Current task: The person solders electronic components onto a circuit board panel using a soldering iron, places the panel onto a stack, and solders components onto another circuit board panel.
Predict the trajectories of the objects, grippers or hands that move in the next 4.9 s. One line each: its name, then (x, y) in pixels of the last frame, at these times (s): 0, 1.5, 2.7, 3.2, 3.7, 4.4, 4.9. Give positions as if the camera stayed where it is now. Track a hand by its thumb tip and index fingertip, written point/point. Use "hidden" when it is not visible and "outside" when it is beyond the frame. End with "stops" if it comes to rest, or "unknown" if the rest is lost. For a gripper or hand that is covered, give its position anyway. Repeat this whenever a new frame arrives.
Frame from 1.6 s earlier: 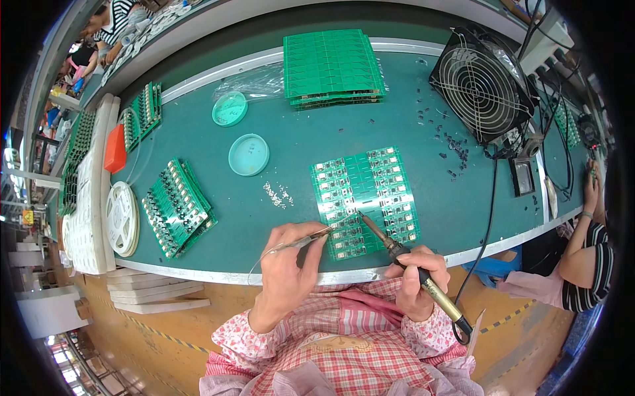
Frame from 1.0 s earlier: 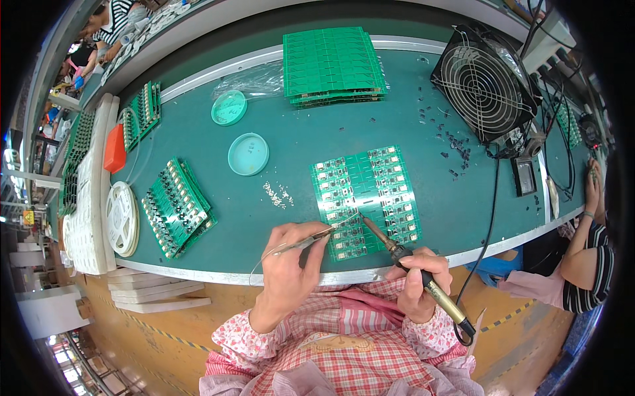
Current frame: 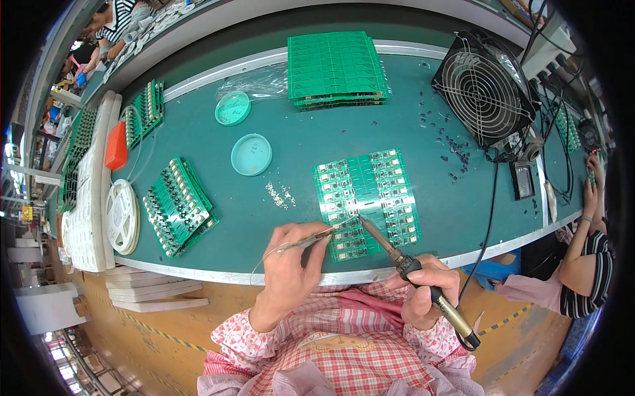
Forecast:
soldering iron: (421, 279) (399, 289) (421, 266) stops
metal tweezers: (304, 241) hidden (269, 252) (272, 252) (291, 252) (306, 255) (309, 255)
thin solder wire: (266, 255) hidden (239, 263) (243, 267) (258, 265) (276, 261) (278, 260)
right hand: (411, 289)/(413, 275) (377, 279)/(378, 271) (413, 268)/(413, 257) stops

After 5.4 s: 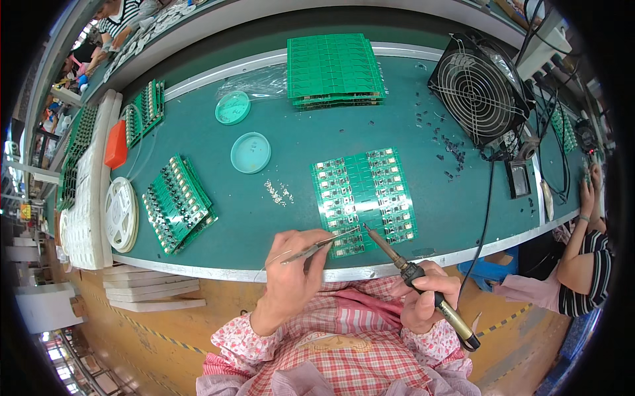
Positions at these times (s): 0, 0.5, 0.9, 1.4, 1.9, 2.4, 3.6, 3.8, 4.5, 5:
soldering iron: (423, 283) (419, 286) (409, 279) (399, 288) (406, 292) (392, 246) (397, 241) (399, 241) (401, 245) (403, 248)
metal tweezers: (308, 250) (307, 251) (310, 251) (312, 254) (314, 253) (310, 250) (269, 248) (270, 246) (302, 253) (303, 253)
thin solder wire: (277, 256) (276, 257) (278, 257) (280, 257) (280, 257) (276, 255) (240, 260) (241, 258) (272, 258) (273, 257)
left hand: (324, 247)/(328, 238) (323, 246)/(327, 237) (325, 247)/(328, 238) (326, 247)/(329, 239) (326, 247)/(330, 238) (320, 247)/(324, 236) (285, 244)/(286, 236) (288, 245)/(289, 237) (320, 248)/(323, 239) (320, 247)/(323, 239)
right hand: (420, 297)/(418, 279) (414, 296)/(413, 283) (389, 274)/(388, 269) (374, 281)/(375, 273) (383, 283)/(384, 273) (370, 252)/(381, 224) (377, 243)/(388, 217) (378, 243)/(389, 217) unknown

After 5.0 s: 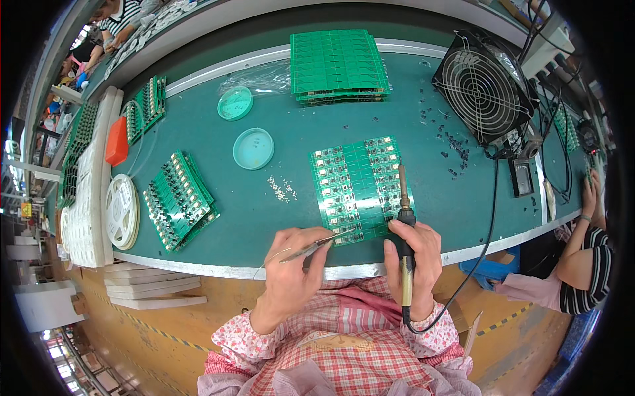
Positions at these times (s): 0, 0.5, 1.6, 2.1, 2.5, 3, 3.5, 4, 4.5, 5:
soldering iron: (407, 246) (423, 290) (408, 280) (399, 290) (406, 291) (416, 275) (418, 268) stops
metal tweezers: (307, 249) (307, 250) (308, 249) (309, 252) (311, 253) (310, 249) (271, 245) (276, 244) stops
thin solder wire: (276, 254) (276, 255) (277, 254) (278, 254) (280, 255) (278, 254) (241, 257) (246, 260) stops
left hand: (324, 244)/(327, 236) (324, 244)/(327, 235) (324, 244)/(328, 235) (324, 245)/(329, 235) (326, 246)/(329, 235) (324, 245)/(327, 235) (287, 243)/(287, 234) (291, 242)/(293, 233) unknown
right hand: (385, 243)/(395, 223) (410, 290)/(413, 279) (385, 275)/(386, 268) (375, 280)/(375, 274) (383, 286)/(384, 278) (402, 274)/(404, 263) (407, 267)/(407, 257) (406, 266)/(407, 257) unknown

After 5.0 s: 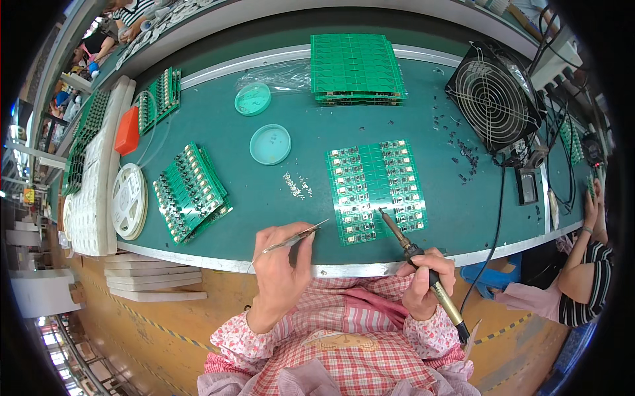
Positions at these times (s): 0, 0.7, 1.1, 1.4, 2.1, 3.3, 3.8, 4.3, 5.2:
soldering iron: (427, 270) (427, 270) (427, 270) (431, 284) (425, 300) (407, 297) (412, 300) (435, 248) (482, 219)
metal tweezers: (292, 239) (318, 256) (321, 257) (321, 257) hidden (322, 257) (323, 257) (324, 256) (288, 256)
thin solder wire: (260, 253) (288, 258) (291, 259) (291, 258) hidden (293, 258) (293, 259) (294, 259) (263, 261)
left hand: (305, 239)/(309, 229) (335, 253)/(341, 243) stops
right hand: (415, 267)/(415, 258) (417, 269)/(417, 259) (415, 270)/(416, 258) (419, 286)/(420, 274) (418, 311)/(419, 295) (388, 292)/(390, 285) (396, 294)/(398, 289) (423, 238)/(432, 215) (459, 212)/(481, 192)

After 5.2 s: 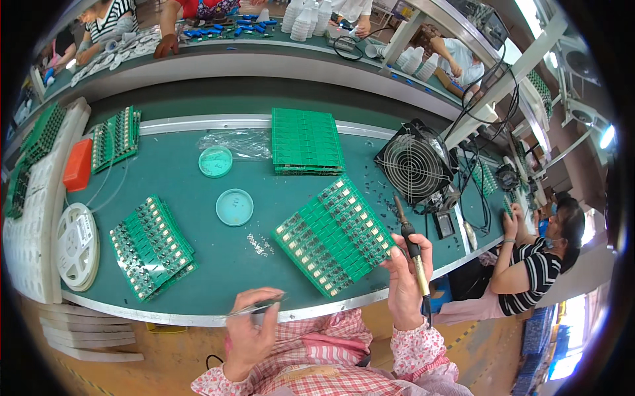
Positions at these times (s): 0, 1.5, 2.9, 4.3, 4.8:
soldering iron: (415, 253) (368, 264) (364, 278) (369, 274) (371, 274)
metal tweezers: (258, 306) (262, 290) (269, 289) (276, 269) (276, 269)
thin solder wire: (234, 313) (234, 305) (243, 303) (248, 282) (249, 282)
green circuit board panel: (334, 236) (346, 268) (341, 271) (333, 267) (334, 267)
left hand: (271, 304)/(268, 294) (277, 289)/(276, 279) (282, 284)/(285, 278) (287, 266)/(290, 256) (287, 266)/(290, 256)
right hand: (396, 252)/(411, 235) (361, 278)/(353, 259) (347, 287)/(348, 267) (353, 282)/(355, 266) (356, 279)/(359, 267)

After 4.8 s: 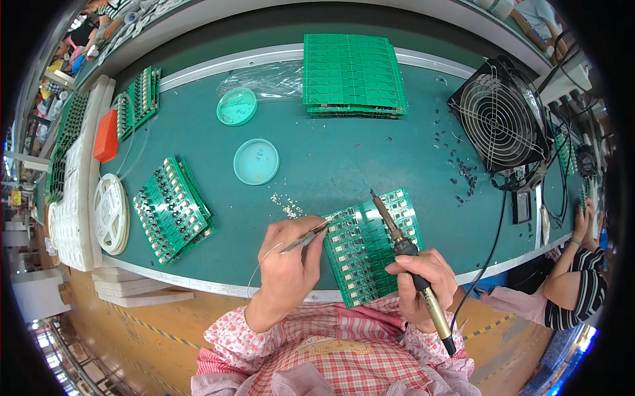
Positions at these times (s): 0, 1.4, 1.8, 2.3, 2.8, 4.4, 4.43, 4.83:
soldering iron: (416, 269) (404, 261) (399, 265) (396, 273) (400, 240) (429, 247) (432, 245) (413, 223)
metal tweezers: (304, 239) (307, 238) (308, 239) (308, 239) (307, 236) (291, 233) (292, 230) hidden
thin solder wire: (268, 252) (269, 253) (270, 254) (268, 254) (268, 253) (254, 250) (255, 247) hidden
green circuit board panel: (374, 247) (374, 247) (374, 247) (374, 247) (373, 248) (385, 246) (388, 243) (369, 229)
left hand: (319, 234)/(321, 225) (320, 234)/(322, 225) (320, 235)/(321, 226) (319, 234)/(321, 225) (319, 233)/(321, 225) (306, 231)/(309, 224) (308, 229)/(311, 223) (297, 231)/(294, 215)
right hand: (396, 270)/(402, 258) (387, 261)/(385, 254) (377, 266)/(377, 257) (378, 272)/(374, 265) (375, 257)/(384, 221) (411, 245)/(424, 224) (413, 244)/(426, 222) (393, 243)/(406, 226)

